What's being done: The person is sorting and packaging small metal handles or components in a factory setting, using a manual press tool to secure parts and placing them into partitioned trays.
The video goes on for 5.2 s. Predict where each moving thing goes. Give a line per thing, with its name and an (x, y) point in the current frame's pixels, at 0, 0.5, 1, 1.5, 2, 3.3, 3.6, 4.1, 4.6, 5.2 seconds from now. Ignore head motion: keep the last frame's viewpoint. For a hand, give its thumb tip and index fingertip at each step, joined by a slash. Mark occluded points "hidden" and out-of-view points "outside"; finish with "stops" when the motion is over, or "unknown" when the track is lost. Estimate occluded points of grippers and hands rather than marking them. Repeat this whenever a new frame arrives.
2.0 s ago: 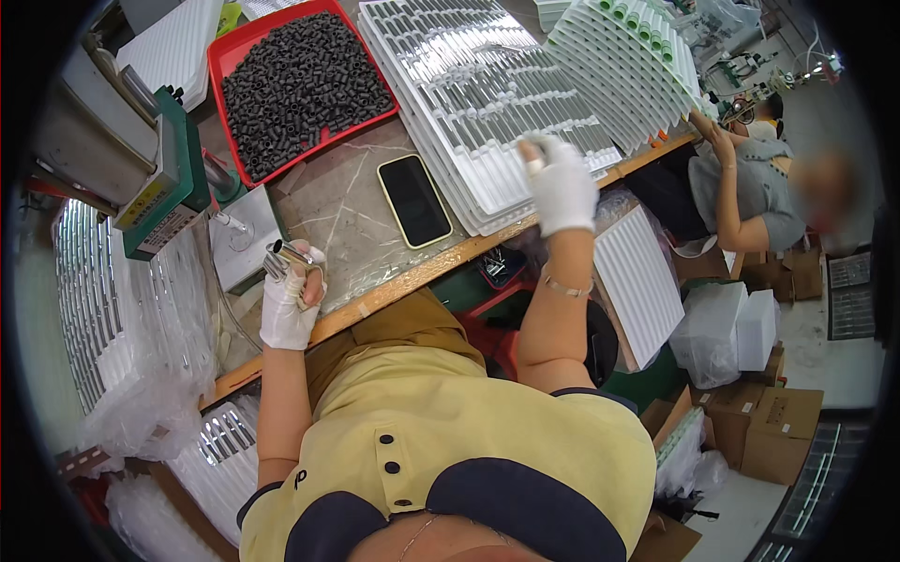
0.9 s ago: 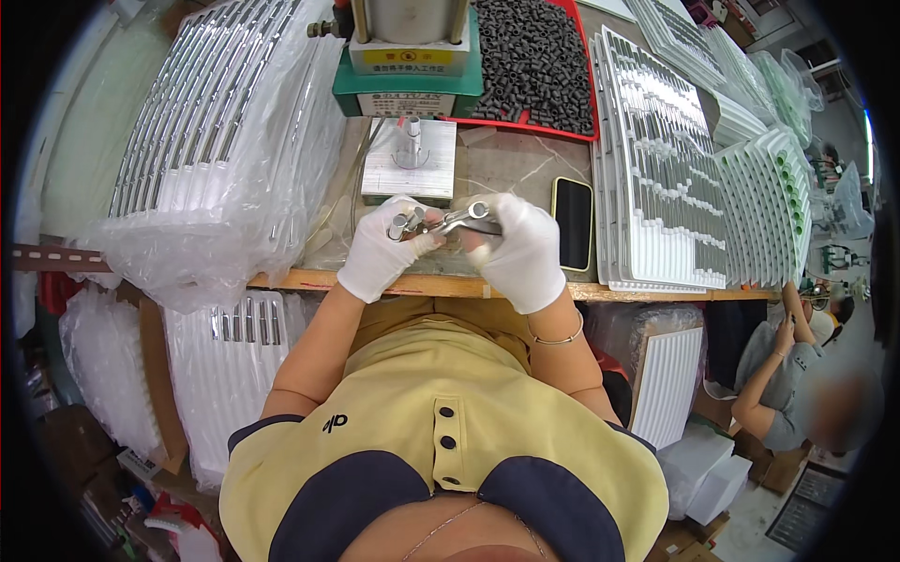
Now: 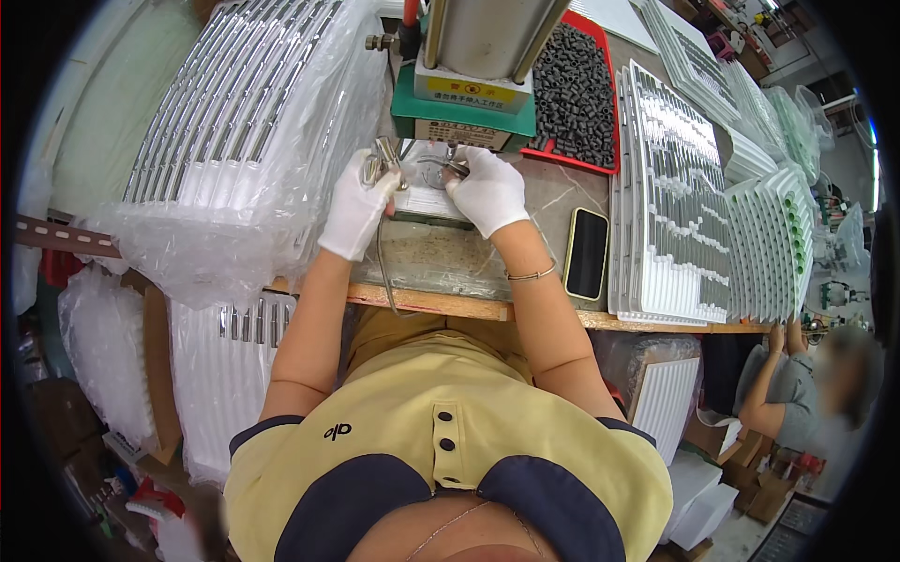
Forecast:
bunch of chrome tubes: (381, 164) (425, 240) (393, 262) (153, 188) (137, 220) (465, 254) (461, 229) (450, 234) (434, 247) (432, 150)
metal tweezers: (457, 167) (480, 227) (481, 258) (595, 179) hidden (644, 264) (698, 288) (674, 273) (508, 260) (473, 168)
left hand: (399, 170)/(395, 165) (455, 265)/(441, 245) (401, 258)/(388, 244) (168, 196)/(157, 190) (169, 214)/(164, 197) (488, 287)/(492, 260) (481, 262)/(481, 239) (482, 265)/(477, 243) (470, 273)/(467, 252) (442, 168)/(426, 150)
right hand: (449, 178)/(460, 160) (469, 233)/(469, 223) (461, 270)/(474, 241) (598, 184)/(601, 181) (586, 166)/(585, 165) (648, 274)/(646, 262) (697, 286)/(705, 295) (672, 275)/(674, 269) (494, 265)/(507, 246) (462, 176)/(476, 169)

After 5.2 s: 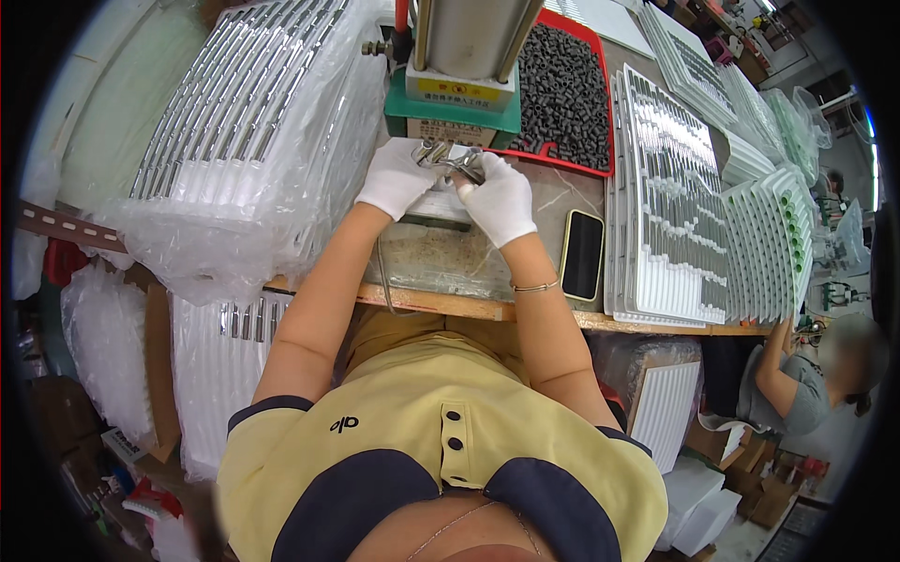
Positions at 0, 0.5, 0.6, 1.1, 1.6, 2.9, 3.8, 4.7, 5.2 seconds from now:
bunch of chrome tubes: (429, 153) (386, 205) (403, 223) (448, 249) (463, 253) (198, 293) hidden hidden hidden
metal tweezers: (468, 170) (483, 186) (506, 202) (502, 227) (546, 198) hidden hidden hidden (551, 219)
left hand: (439, 170)/(423, 153) (409, 212)/(409, 212) (426, 237)/(429, 235) (473, 273)/(462, 259) (483, 266)/(489, 272) (211, 298)/(191, 290) (171, 302)/(168, 298) (209, 306)/(183, 310) (231, 321)/(200, 320)
right hand: (457, 178)/(472, 171) (460, 200)/(479, 169) (479, 212)/(472, 195) (491, 233)/(485, 222) (551, 200)/(520, 193) (589, 223)/(564, 221) (588, 222)/(566, 219) (575, 213)/(553, 209) (566, 216)/(547, 213)

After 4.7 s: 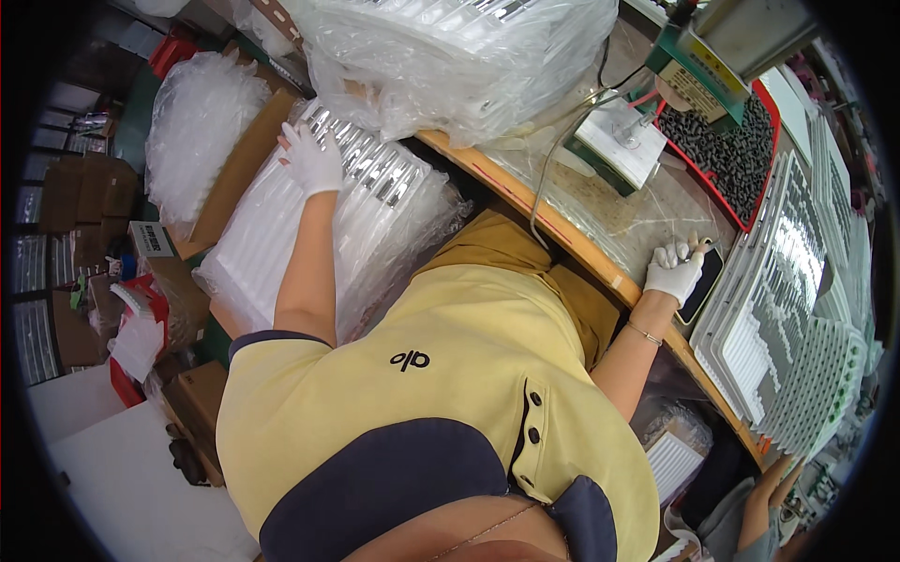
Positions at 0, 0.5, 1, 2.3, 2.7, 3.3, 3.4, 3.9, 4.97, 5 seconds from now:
left hand: (333, 132)/(302, 123) (344, 157)/(312, 141) (387, 212)/(349, 165) (391, 222)/(367, 173) (376, 220)/(360, 173) (380, 220)/(370, 172) (386, 221)/(373, 172) (385, 219)/(369, 172) (361, 204)/(338, 168) (344, 197)/(321, 165)
right hand: (707, 246)/(691, 232) (698, 244)/(686, 231) (694, 240)/(680, 227) (684, 235)/(672, 224) (684, 234)/(672, 229) (685, 235)/(671, 227) (686, 236)/(670, 226) (687, 237)/(669, 223) (669, 249)/(647, 245) (643, 255)/(628, 254)

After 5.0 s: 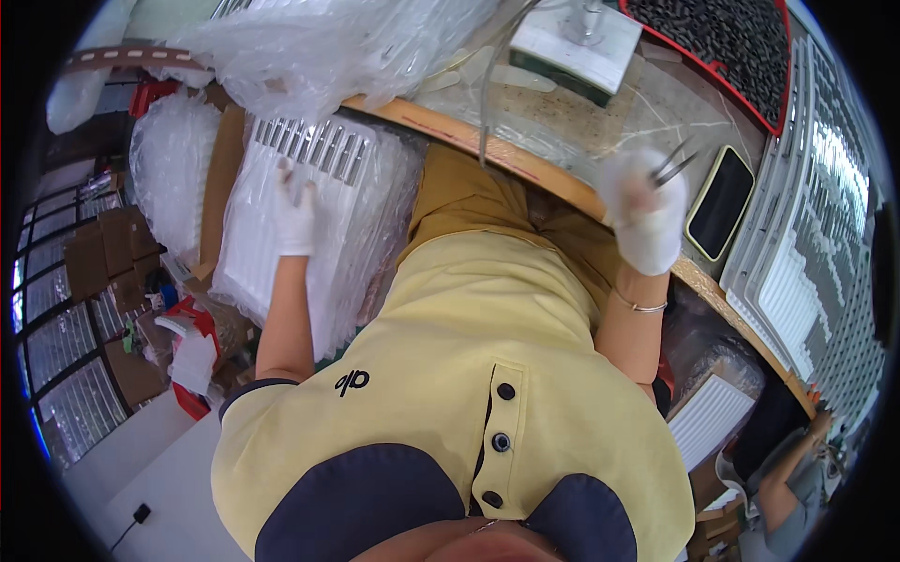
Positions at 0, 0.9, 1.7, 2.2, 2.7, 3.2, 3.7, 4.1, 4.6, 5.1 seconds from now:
metal tweezers: (668, 169) (410, 136) (401, 133) (407, 135) (412, 134) (439, 178) (503, 207) (575, 185) (625, 164) (638, 158)
left hand: (313, 187)/(284, 165) (245, 190)/(244, 186) (245, 187)/(246, 184) (251, 193)/(251, 189) (251, 185)/(247, 182) (326, 191)/(292, 169) (342, 204)/(309, 178) (333, 174)/(299, 166) (284, 163)/(277, 160) (262, 157)/(252, 153)
right hand: (618, 181)/(604, 180) (404, 142)/(406, 147) (394, 151)/(394, 153) (404, 146)/(408, 154) (407, 146)/(410, 152) (435, 191)/(449, 179) (499, 224)/(502, 207) (560, 199)/(554, 184) (614, 162)/(608, 161) (648, 159)/(641, 159)

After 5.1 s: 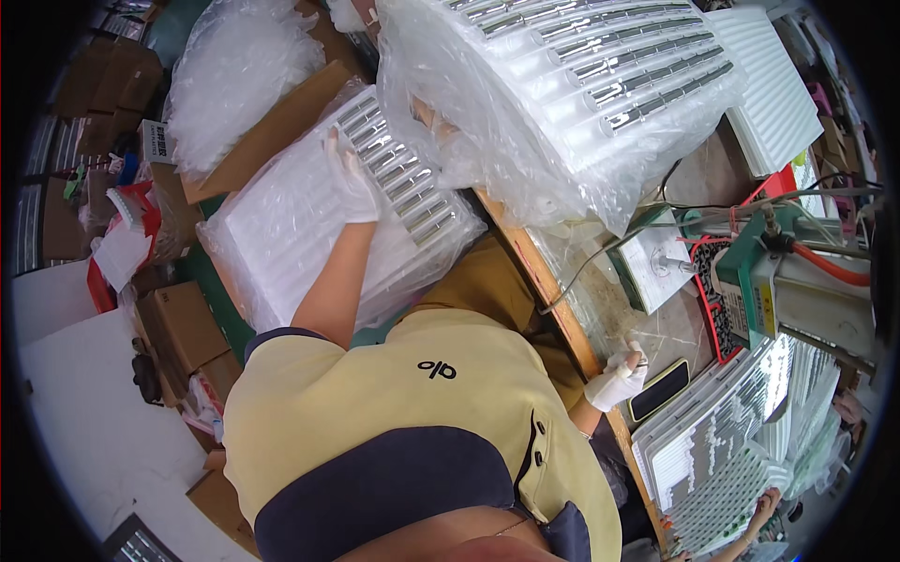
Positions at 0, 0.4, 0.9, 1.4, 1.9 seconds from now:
metal tweezers: (630, 344) (631, 345) (617, 334) (616, 334) (654, 338)
left hand: (346, 149)/(330, 129) (375, 126)/(348, 108) (422, 155)/(401, 132) (464, 97)/(459, 53) outside
right hand: (637, 351)/(630, 343) (636, 346)/(629, 340) (618, 333)/(618, 327) (617, 336)/(613, 326) (656, 340)/(646, 333)

